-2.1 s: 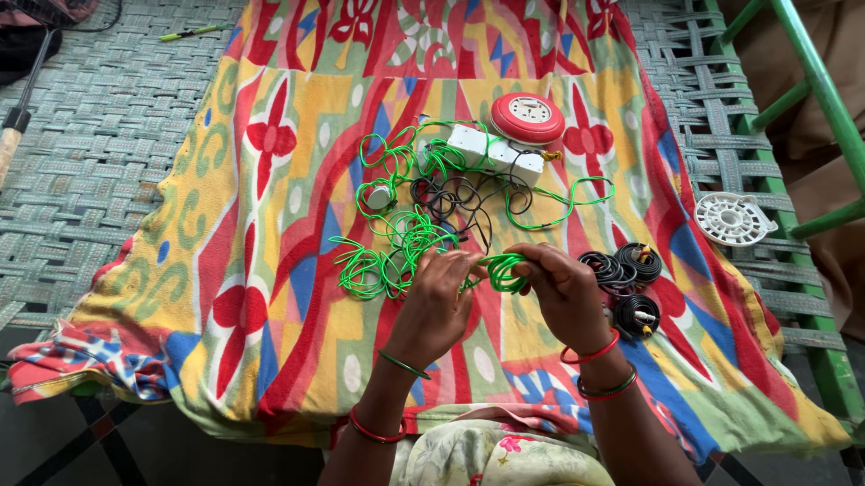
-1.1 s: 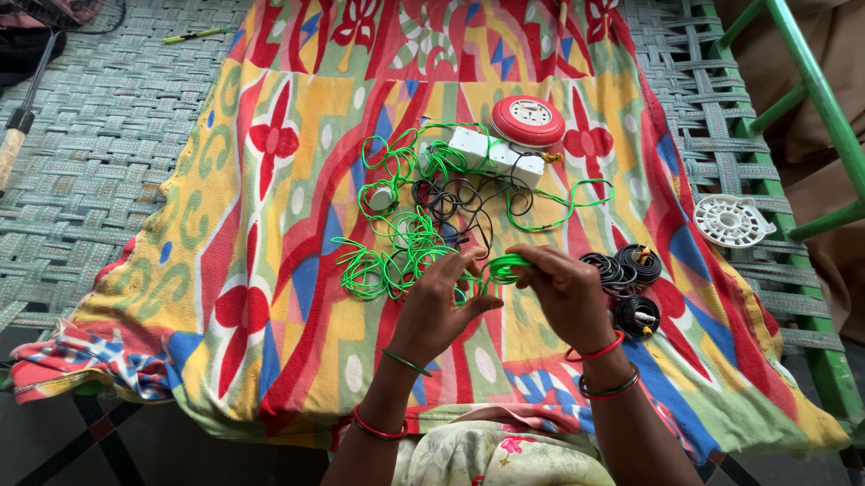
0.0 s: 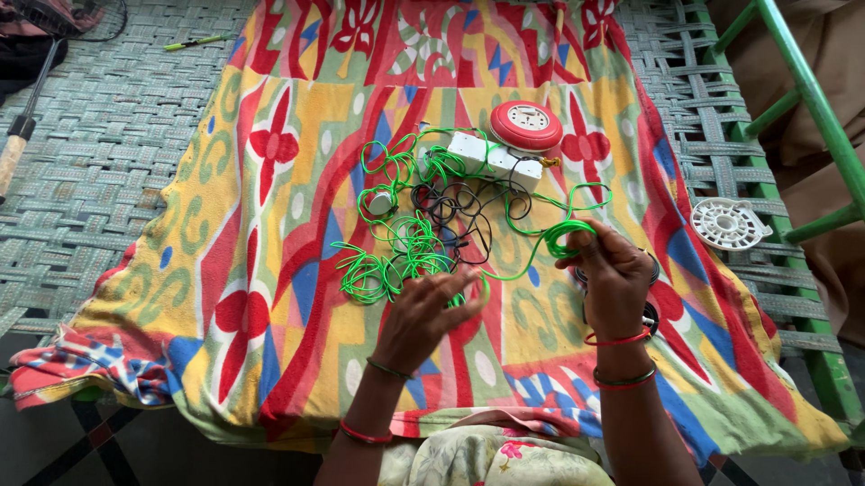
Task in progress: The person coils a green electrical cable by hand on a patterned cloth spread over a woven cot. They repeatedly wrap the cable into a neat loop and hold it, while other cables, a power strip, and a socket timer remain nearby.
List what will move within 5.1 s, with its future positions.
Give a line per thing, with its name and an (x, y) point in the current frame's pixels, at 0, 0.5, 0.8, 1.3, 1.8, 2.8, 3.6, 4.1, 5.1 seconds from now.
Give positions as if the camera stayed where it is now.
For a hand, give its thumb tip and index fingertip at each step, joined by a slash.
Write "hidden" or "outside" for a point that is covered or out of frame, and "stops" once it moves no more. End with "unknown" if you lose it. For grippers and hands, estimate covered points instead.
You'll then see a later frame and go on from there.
green electrical cable: (568, 238) (581, 234) (544, 244) (522, 253) (500, 262) (499, 266) (495, 258) (508, 261) (513, 265)
left hand: (457, 312)/(481, 300) (419, 305)/(426, 291) (452, 291)/(446, 284) (507, 276)/(502, 240) (486, 269)/(486, 249) (492, 275)/(488, 259) (485, 267)/(483, 249) (494, 281)/(494, 252) (497, 284)/(492, 256)
right hand: (582, 234)/(576, 219) (599, 230)/(591, 216) (557, 242)/(552, 227) (534, 250)/(530, 235) (511, 275)/(505, 250) (509, 285)/(505, 250) (510, 264)/(508, 239) (523, 260)/(516, 239) (527, 260)/(520, 243)

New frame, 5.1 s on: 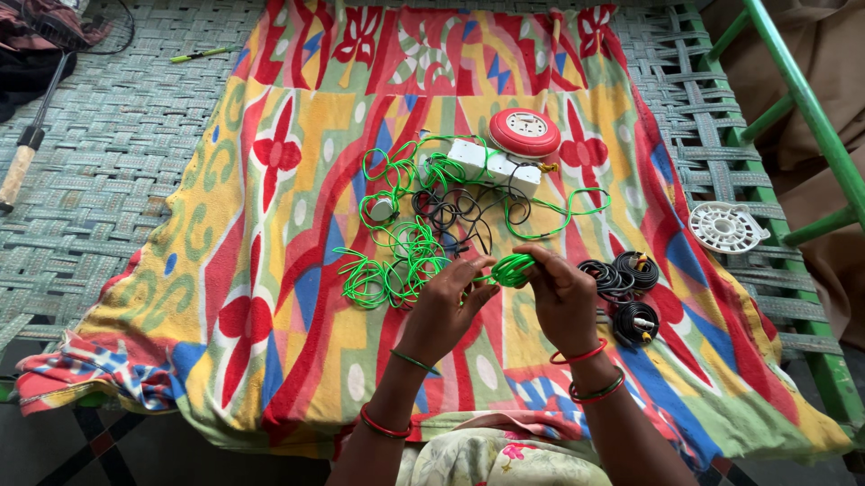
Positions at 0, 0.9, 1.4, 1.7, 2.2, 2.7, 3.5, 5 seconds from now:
green electrical cable: (512, 270) (509, 270) (499, 279) (521, 263) (546, 253) (569, 248) (486, 295) (502, 267)
left hand: (496, 289)/(491, 261) (521, 294)/(499, 259) (499, 287)/(493, 271) (492, 288)/(477, 248) (466, 281)/(467, 274) (417, 263)/(427, 274) (490, 273)/(475, 254) (496, 308)/(477, 257)
right hand: (525, 265)/(519, 248) (524, 267)/(517, 254) (515, 280)/(502, 254) (542, 267)/(532, 238) (557, 250)/(551, 232) (571, 243)/(571, 224) (495, 293)/(487, 282) (521, 266)/(512, 243)

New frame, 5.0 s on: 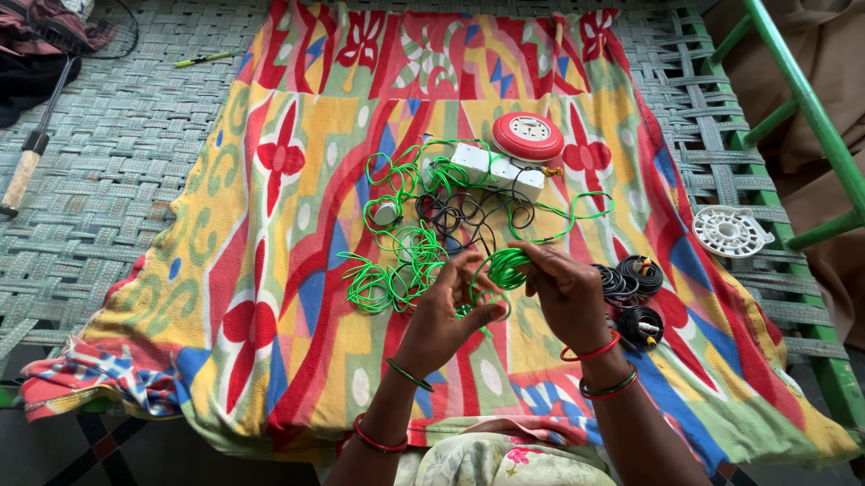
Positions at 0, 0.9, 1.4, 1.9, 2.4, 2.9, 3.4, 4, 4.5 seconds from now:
green electrical cable: (507, 267) (543, 260) (517, 267) (502, 267) (511, 278) (506, 260) (504, 276) (500, 263) (502, 270)
left hand: (501, 309)/(482, 258) (462, 320)/(454, 281) (504, 285)/(493, 249) (497, 272)/(492, 259) (491, 281)/(496, 256) (497, 270)/(497, 255) (499, 286)/(497, 262) (494, 275)/(486, 256) (501, 280)/(488, 252)
right hand: (525, 267)/(517, 244) (557, 256)/(552, 236) (537, 263)/(528, 244) (514, 279)/(508, 258) (524, 278)/(515, 258) (523, 269)/(513, 252) (521, 282)/(510, 260) (513, 272)/(506, 253) (518, 271)/(506, 250)

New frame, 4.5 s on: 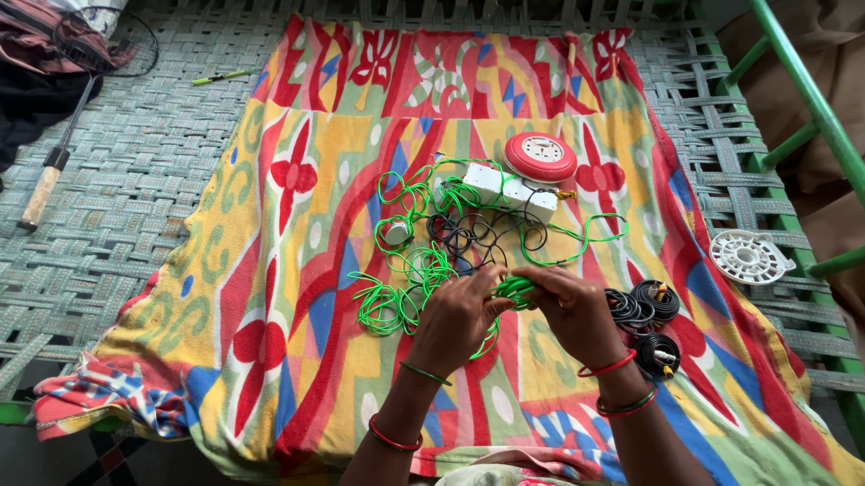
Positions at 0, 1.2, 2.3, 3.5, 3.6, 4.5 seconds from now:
left hand: (512, 302)/(499, 272) (492, 288)/(494, 269) (492, 292)/(489, 285) (506, 304)/(504, 289) (504, 304)/(506, 289) (495, 292)/(488, 278)
right hand: (529, 291)/(518, 269) (517, 296)/(505, 275) (511, 303)/(505, 281) (524, 313)/(515, 279) (523, 315)/(515, 281) (518, 299)/(517, 267)

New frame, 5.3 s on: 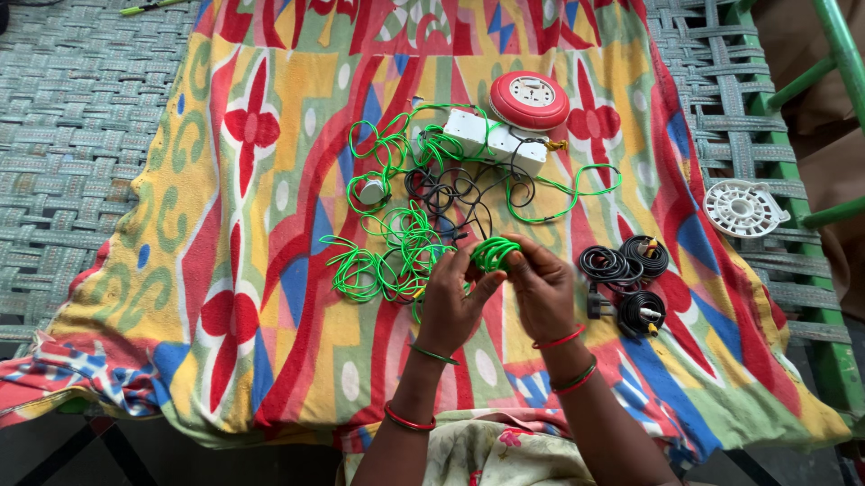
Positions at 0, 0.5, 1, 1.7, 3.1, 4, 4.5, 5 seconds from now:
green electrical cable: (493, 254) (488, 269) (499, 263) (491, 282) (505, 275) (513, 274) (587, 245) (520, 270)
left hand: (503, 276)/(481, 249) (483, 274)/(478, 258) (500, 285)/(487, 257) (484, 292)/(475, 269) (504, 293)/(487, 264) (506, 307)/(487, 258) (412, 259)/(411, 261) (495, 275)/(498, 251)
right hand: (515, 255)/(507, 236) (500, 278)/(485, 247) (520, 265)/(509, 244) (500, 286)/(488, 265) (517, 266)/(508, 253) (523, 270)/(513, 249) (609, 238)/(598, 223) (533, 261)/(522, 247)

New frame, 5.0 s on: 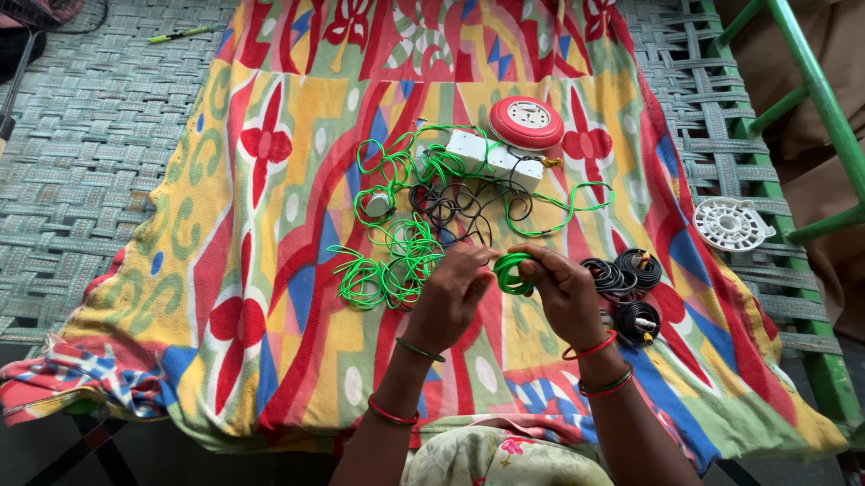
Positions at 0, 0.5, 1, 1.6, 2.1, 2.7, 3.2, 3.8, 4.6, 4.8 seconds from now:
green electrical cable: (514, 273) (511, 277) (497, 265) (514, 271) (502, 264) (517, 275) (490, 277) (519, 272) (534, 254) (534, 252)
left hand: (490, 276)/(492, 254) (489, 276)/(492, 262) (483, 270)/(479, 256) (487, 279)/(487, 256) (503, 277)/(496, 256) (516, 299)/(496, 258) (486, 284)/(477, 273) (507, 294)/(494, 260) (513, 288)/(515, 281) (515, 290)/(505, 245)
right hand: (526, 265)/(516, 253) (524, 271)/(514, 258) (509, 270)/(503, 246) (528, 275)/(523, 250) (507, 270)/(496, 259) (533, 274)/(525, 255) (499, 301)/(498, 264) (534, 275)/(526, 253) (557, 257)/(545, 250) (557, 254)/(546, 245)

